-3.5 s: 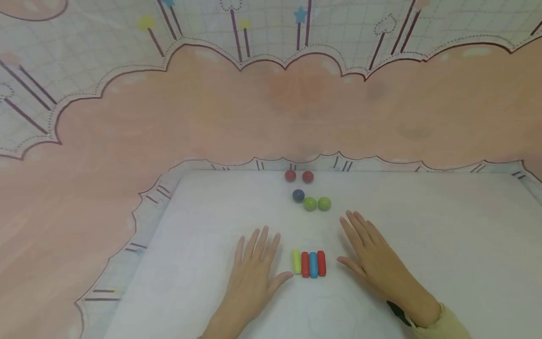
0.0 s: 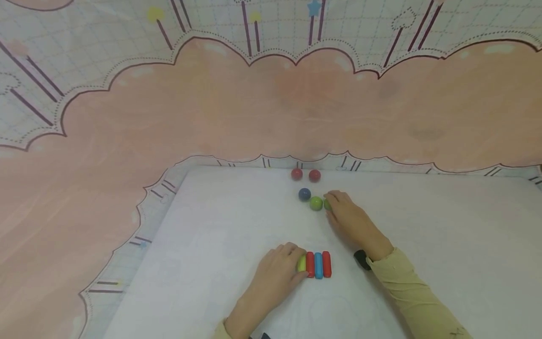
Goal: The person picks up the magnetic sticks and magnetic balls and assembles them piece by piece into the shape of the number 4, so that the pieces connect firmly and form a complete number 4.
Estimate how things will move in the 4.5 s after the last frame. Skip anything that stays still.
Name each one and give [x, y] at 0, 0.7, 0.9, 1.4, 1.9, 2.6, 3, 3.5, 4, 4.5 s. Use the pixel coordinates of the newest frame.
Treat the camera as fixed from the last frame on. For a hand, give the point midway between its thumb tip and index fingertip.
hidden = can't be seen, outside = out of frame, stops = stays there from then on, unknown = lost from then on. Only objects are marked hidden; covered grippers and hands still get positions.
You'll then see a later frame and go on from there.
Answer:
yellow magnetic stick: [302, 262] [301, 262] [301, 263] [299, 261] [298, 257] [296, 251] [294, 247] [296, 242] [296, 237] [299, 236]
green magnetic ball: [328, 204] [327, 204] [327, 204] [327, 204] [329, 204] [332, 204] [333, 207] [332, 211] [332, 214] [331, 220]
left hand: [300, 264] [299, 264] [297, 263] [295, 262] [291, 258] [289, 253] [288, 249] [290, 242] [291, 238] [294, 238]
right hand: [321, 203] [322, 204] [323, 204] [323, 204] [324, 203] [326, 206] [326, 208] [326, 212] [326, 216] [324, 223]

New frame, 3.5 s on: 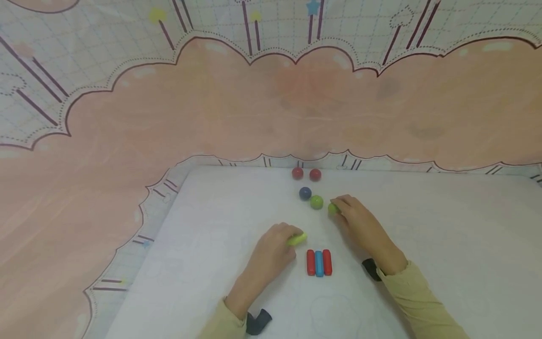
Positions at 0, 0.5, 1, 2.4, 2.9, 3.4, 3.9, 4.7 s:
yellow magnetic stick: [296, 240] [297, 236] [300, 234] [307, 231] [309, 231] [314, 230] [318, 230] [321, 230]
green magnetic ball: [333, 209] [333, 212] [331, 218] [322, 226] [324, 227] [330, 226] [335, 228] [337, 228]
left hand: [291, 240] [292, 236] [295, 236] [301, 233] [301, 232] [300, 230] [297, 226] [300, 216]
right hand: [326, 211] [326, 215] [324, 222] [315, 230] [317, 231] [322, 230] [328, 229] [330, 229]

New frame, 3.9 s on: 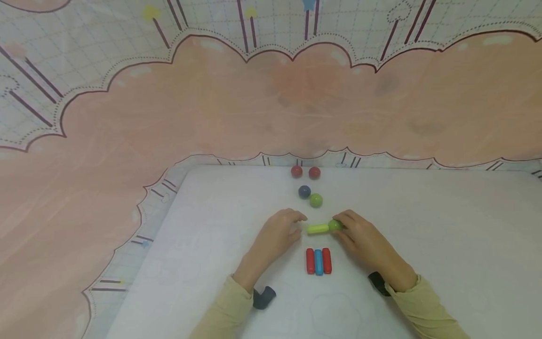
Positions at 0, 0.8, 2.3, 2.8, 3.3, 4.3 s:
left hand: [297, 225] [299, 215] [315, 198] [315, 201] stops

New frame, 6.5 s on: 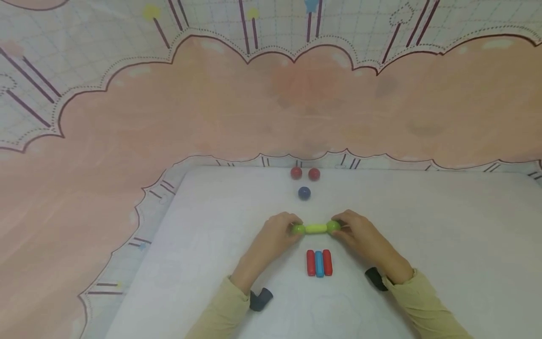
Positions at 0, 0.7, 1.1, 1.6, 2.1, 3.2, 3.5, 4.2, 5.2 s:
right hand: [327, 229] [323, 230] [321, 229] [324, 237] [321, 249] [320, 263] [320, 264] [320, 263] [319, 248]

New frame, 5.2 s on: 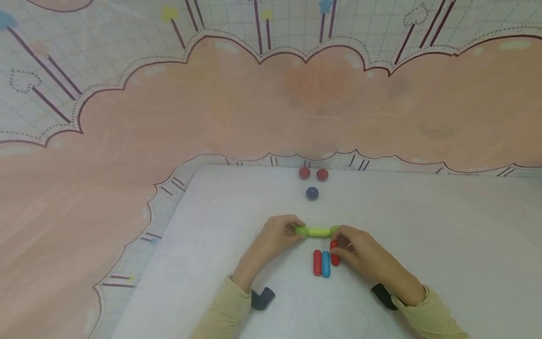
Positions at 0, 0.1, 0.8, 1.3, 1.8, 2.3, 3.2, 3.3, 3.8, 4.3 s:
red magnetic stick: [335, 253] [334, 252] [328, 239] [322, 231] [315, 223] [309, 215] [304, 215] stops
right hand: [326, 249] [326, 247] [319, 233] [312, 226] [307, 219] [301, 211] [297, 211] stops

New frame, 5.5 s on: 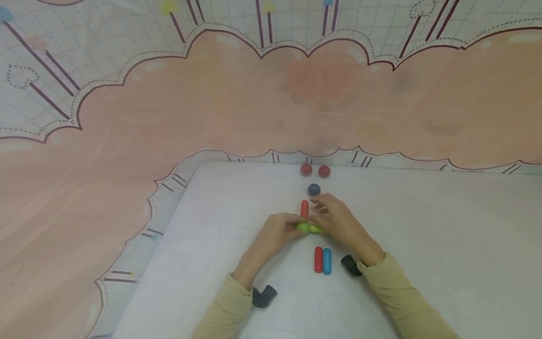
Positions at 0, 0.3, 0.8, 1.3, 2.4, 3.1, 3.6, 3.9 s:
right hand: [304, 209] [307, 213] [310, 221] [315, 233] [311, 259] [311, 261] [310, 258] [311, 252]

